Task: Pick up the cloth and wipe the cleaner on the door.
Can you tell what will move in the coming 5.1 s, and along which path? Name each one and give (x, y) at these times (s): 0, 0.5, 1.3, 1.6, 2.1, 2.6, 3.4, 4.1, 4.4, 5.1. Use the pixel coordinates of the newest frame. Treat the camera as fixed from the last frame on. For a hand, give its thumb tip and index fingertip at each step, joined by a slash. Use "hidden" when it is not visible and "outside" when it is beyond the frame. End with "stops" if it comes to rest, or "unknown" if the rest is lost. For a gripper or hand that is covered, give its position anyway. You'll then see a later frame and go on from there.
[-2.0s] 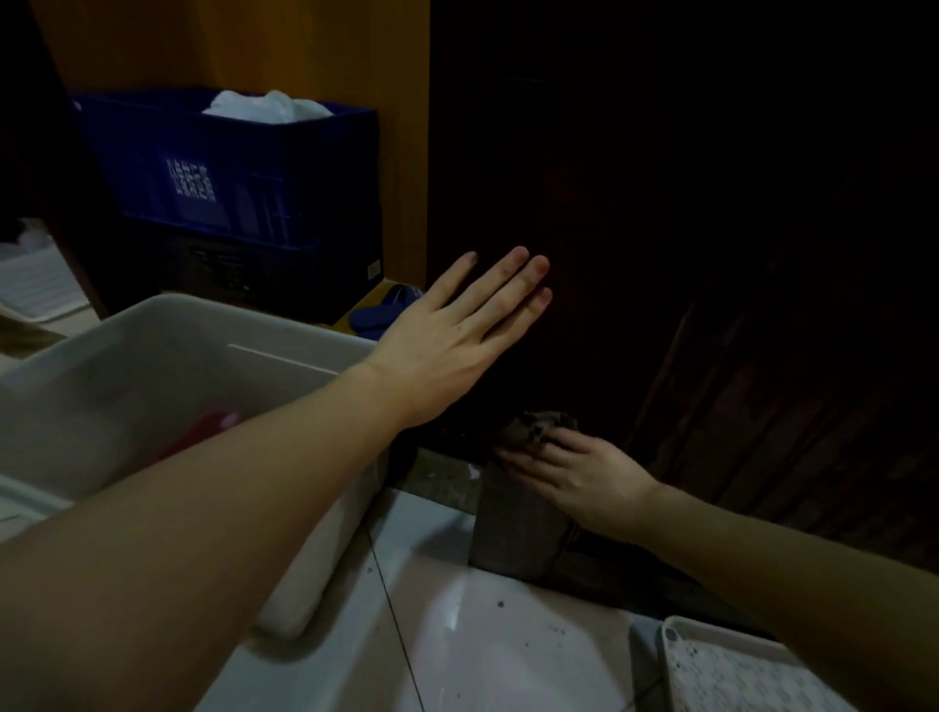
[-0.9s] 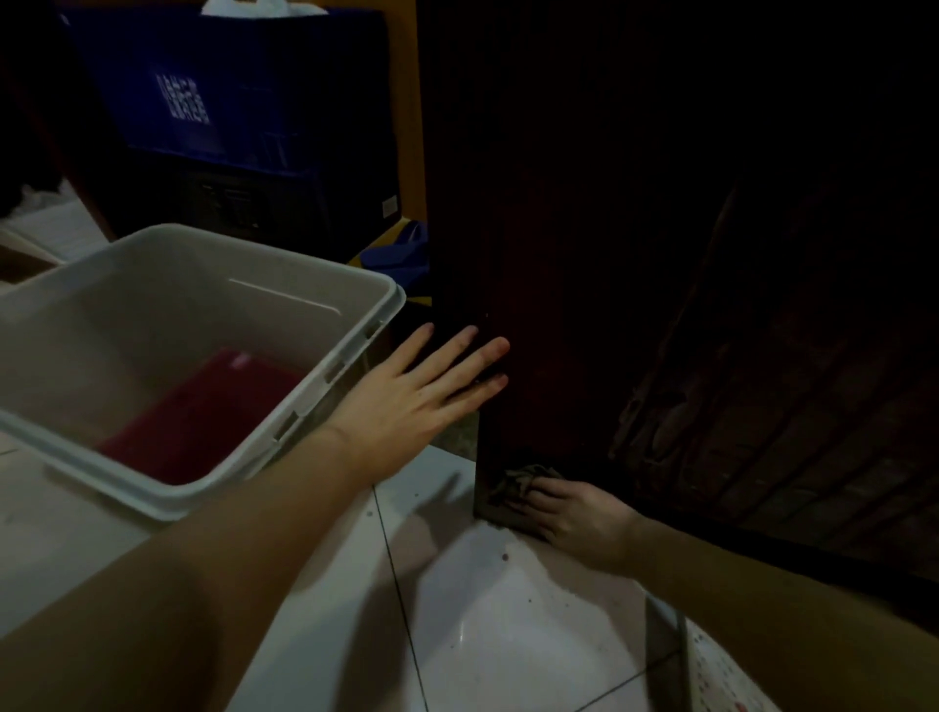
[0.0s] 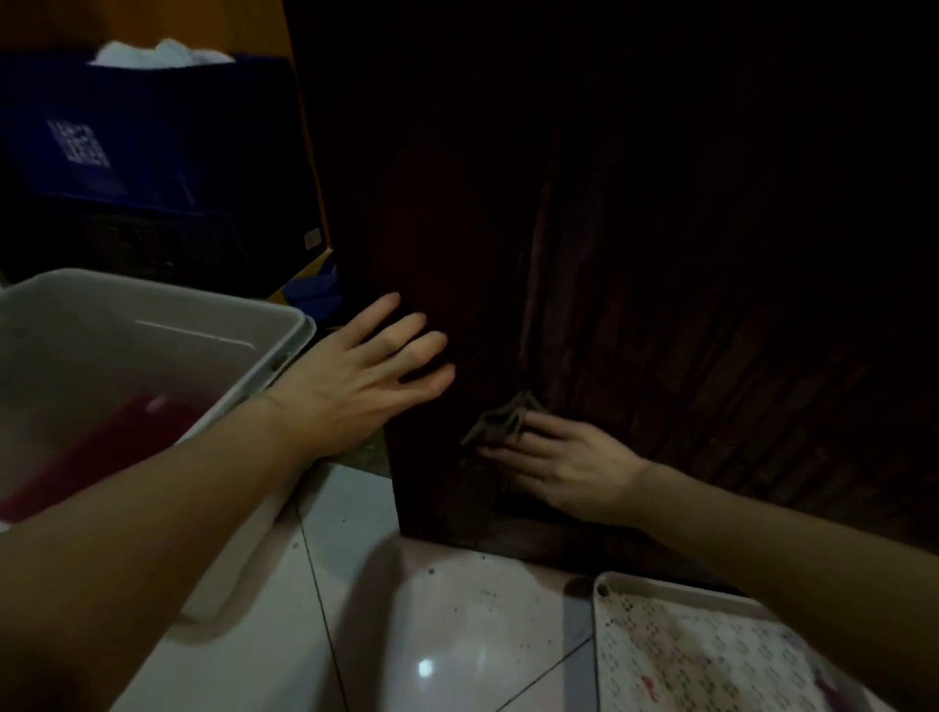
gray cleaning cloth: (505, 424) (567, 275) outside hidden hidden hidden hidden hidden hidden hidden
left hand: (404, 372)/(443, 353) (443, 277)/(499, 208) outside unknown
right hand: (526, 462)/(504, 445) (583, 335)/(547, 310) outside unknown

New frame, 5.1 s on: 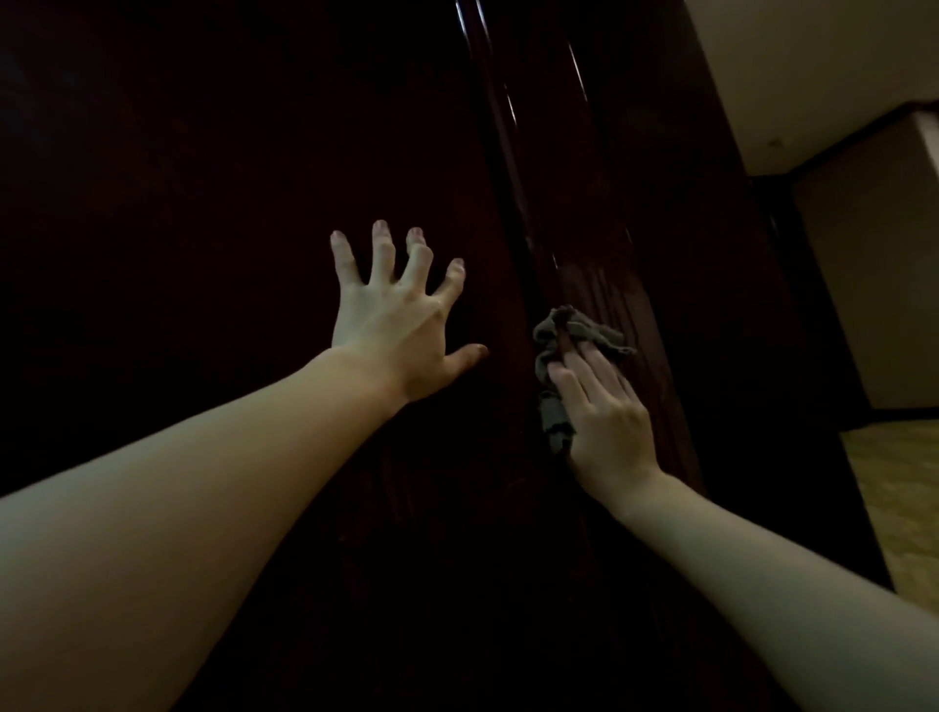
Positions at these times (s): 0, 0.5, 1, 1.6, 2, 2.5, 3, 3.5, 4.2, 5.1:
gray cleaning cloth: (572, 345) (608, 318) (627, 309) (615, 279) (636, 330) (556, 286) (604, 471) (480, 530) (245, 451) outside
left hand: (487, 343)/(461, 244) (580, 396)/(551, 291) (589, 400)/(551, 289) (592, 402)/(554, 286) (587, 400)/(549, 286) (578, 426)/(565, 335) (439, 589)/(406, 469) (327, 661)/(297, 522) outside outside
right hand: (558, 403)/(553, 372) (579, 361)/(584, 324) (599, 355)/(613, 300) (589, 321)/(598, 267) (620, 368)/(627, 320) (547, 324)/(529, 300) (585, 533)/(573, 466) (461, 623)/(442, 545) (187, 563)/(201, 473) outside

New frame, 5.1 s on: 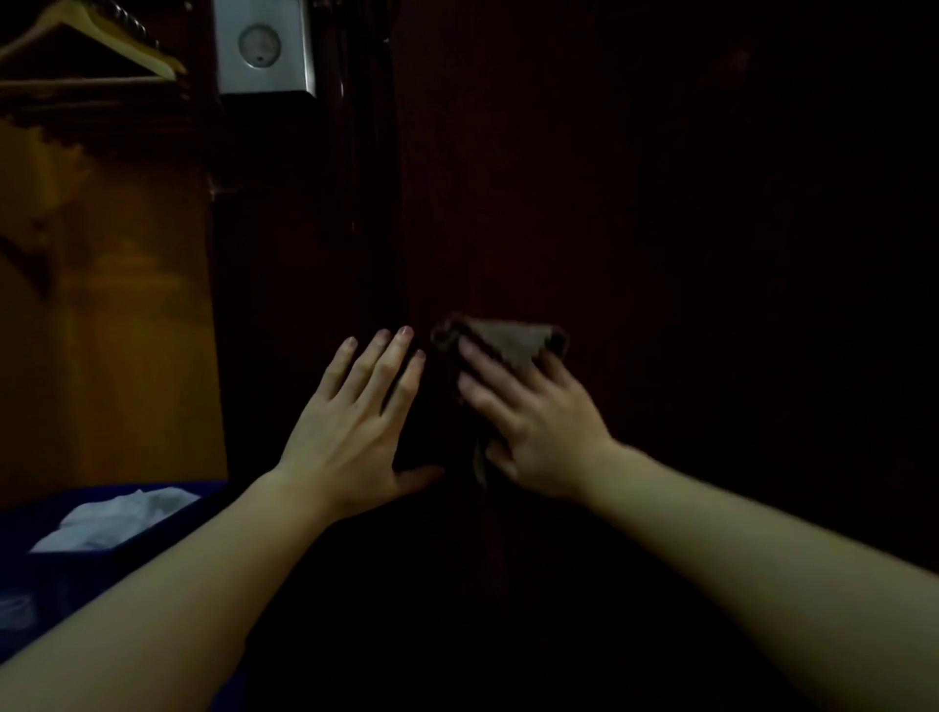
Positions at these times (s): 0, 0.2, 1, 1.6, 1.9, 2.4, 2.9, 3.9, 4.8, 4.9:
gray cleaning cloth: (503, 346) (494, 294) (571, 514) (721, 491) (788, 389) (891, 391) outside outside outside outside
left hand: (442, 466)/(408, 355) (443, 487)/(407, 361) (507, 556)/(486, 434) (633, 532)/(632, 426) (701, 518)/(695, 414) (772, 510)/(777, 410) (897, 489)/(938, 383) outside outside outside
right hand: (491, 440)/(471, 374) (462, 379)/(458, 314) (559, 602)/(533, 532) (702, 590)/(681, 514) (760, 480)/(752, 415) (846, 464)/(842, 406) (929, 487)/(938, 435) outside outside outside

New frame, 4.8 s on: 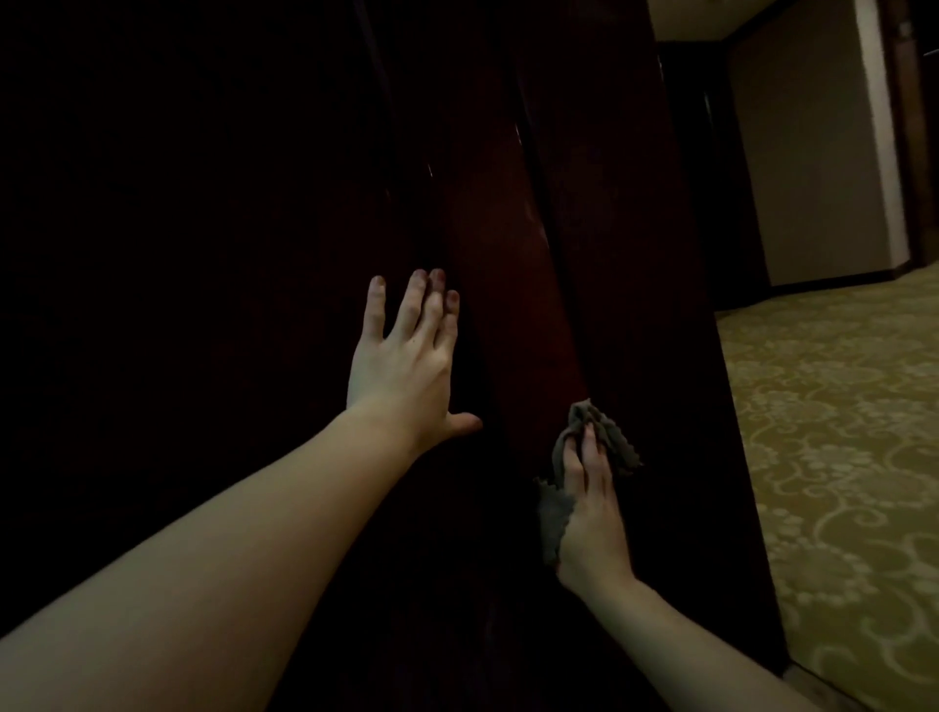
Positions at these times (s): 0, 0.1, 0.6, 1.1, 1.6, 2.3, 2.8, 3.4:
gray cleaning cloth: (584, 448) (582, 428) (538, 263) (542, 417) (519, 610) (589, 501) (623, 607) (610, 485)
left hand: (487, 411)/(448, 280) (486, 413)/(449, 281) (478, 415)/(450, 287) (450, 425)/(449, 305) (363, 614)/(379, 492) (525, 591)/(531, 491) (550, 602)/(563, 521) (570, 620)/(587, 533)
right hand: (537, 520)/(569, 434) (532, 488)/(567, 407) (488, 336)/(522, 248) (500, 481)/(509, 420) (461, 669)/(495, 596) (534, 543)/(565, 499) (585, 620)/(621, 582) (572, 523)/(587, 477)

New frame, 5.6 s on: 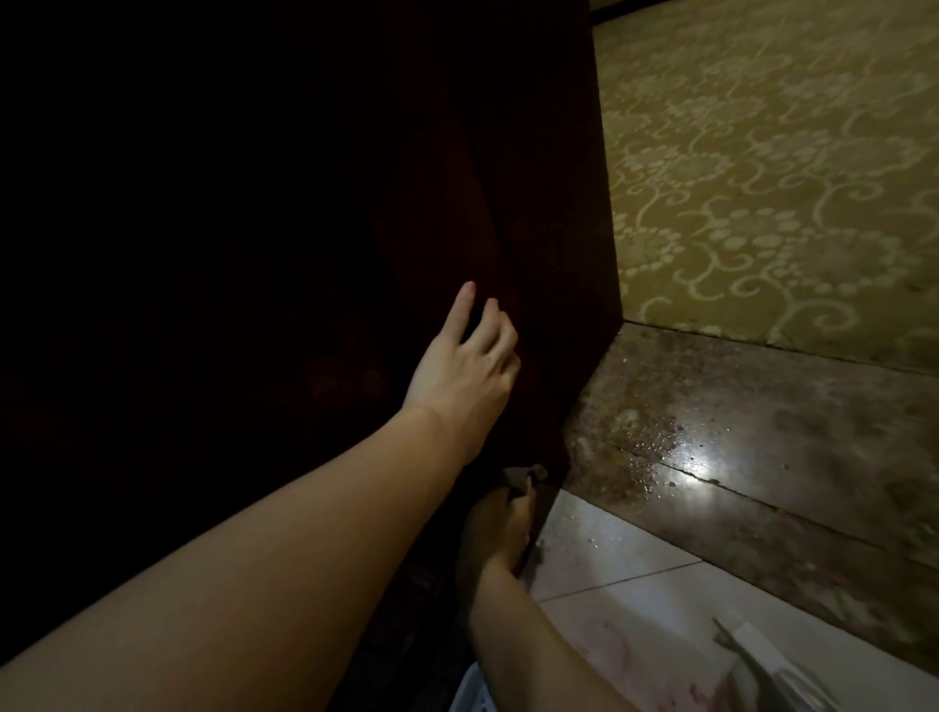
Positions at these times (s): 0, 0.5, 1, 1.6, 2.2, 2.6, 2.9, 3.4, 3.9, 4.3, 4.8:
gray cleaning cloth: (521, 479) (438, 405) (339, 337) (196, 243) (147, 265) outside (177, 430) outside outside outside outside
left hand: (481, 415)/(517, 336) (412, 349)/(425, 240) (273, 304)/(258, 143) outside outside unknown
right hand: (513, 477)/(522, 468) (407, 438)/(422, 385) (241, 420)/(288, 339) (13, 405)/(78, 284) outside/(15, 335) outside (33, 543)/(114, 421) outside outside outside outside

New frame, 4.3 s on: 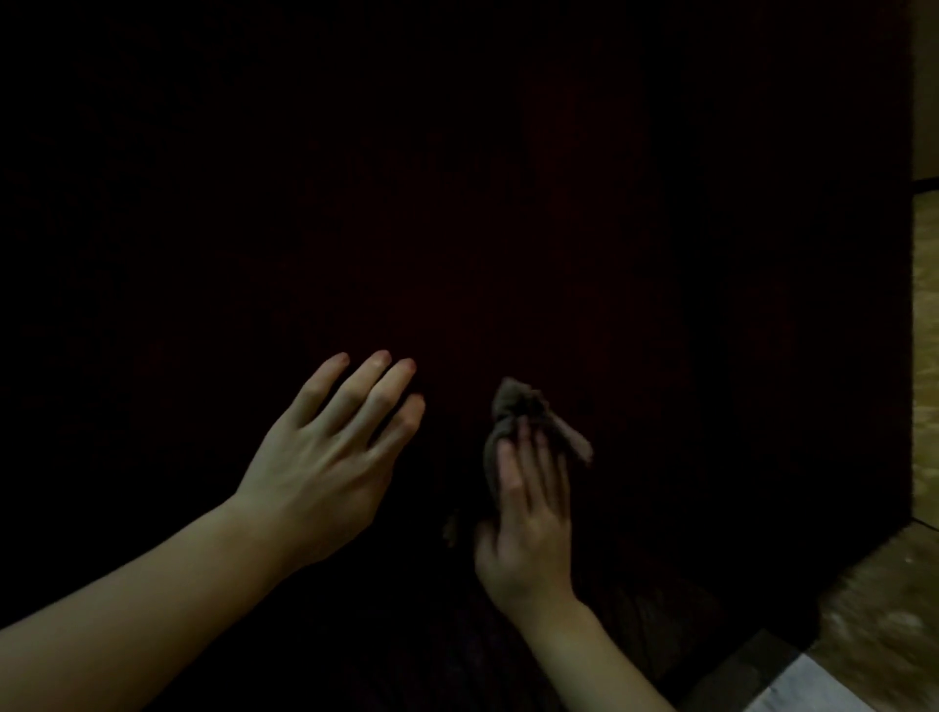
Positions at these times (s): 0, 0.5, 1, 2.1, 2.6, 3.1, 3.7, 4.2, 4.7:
gray cleaning cloth: (528, 420) (503, 461) (372, 527) (345, 628) (433, 613) (560, 547) (689, 618) (610, 596) (500, 656)
left hand: (396, 451)/(409, 386) (376, 457)/(397, 397) (234, 497)/(245, 430) (244, 671)/(271, 567) outside/(381, 596) (451, 659)/(480, 555) (536, 650)/(559, 561) (518, 641)/(540, 562) outside/(401, 637)
right hand: (486, 502)/(504, 430) (481, 534)/(461, 482) (355, 596)/(321, 563) (327, 691)/(282, 661) (425, 702)/(385, 682) (517, 620)/(535, 565) (631, 647)/(669, 598) (542, 651)/(574, 594) outside/(463, 676)

